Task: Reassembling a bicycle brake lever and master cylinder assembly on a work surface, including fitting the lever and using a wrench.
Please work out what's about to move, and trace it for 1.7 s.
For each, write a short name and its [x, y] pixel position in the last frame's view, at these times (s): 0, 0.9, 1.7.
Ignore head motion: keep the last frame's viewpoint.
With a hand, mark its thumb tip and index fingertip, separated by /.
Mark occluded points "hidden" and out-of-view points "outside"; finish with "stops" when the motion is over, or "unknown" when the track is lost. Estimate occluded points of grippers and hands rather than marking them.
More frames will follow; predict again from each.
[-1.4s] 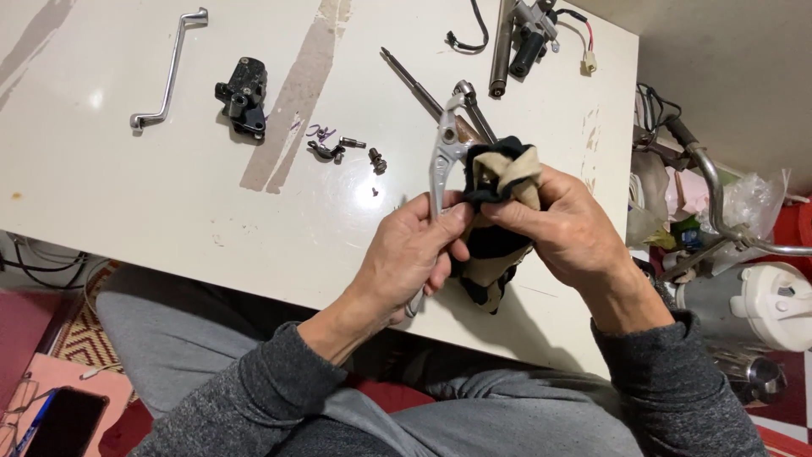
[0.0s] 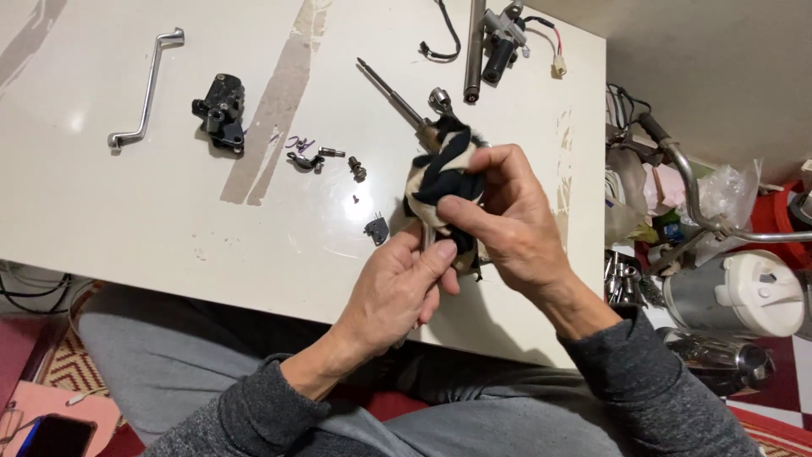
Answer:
black and beige cloth: [445, 187] [445, 193] [436, 208]
left hand: [450, 230]/[454, 274] [452, 253]/[459, 259] [445, 270]/[452, 268]
right hand: [437, 205]/[464, 165] [434, 222]/[462, 162] [461, 185]/[463, 158]

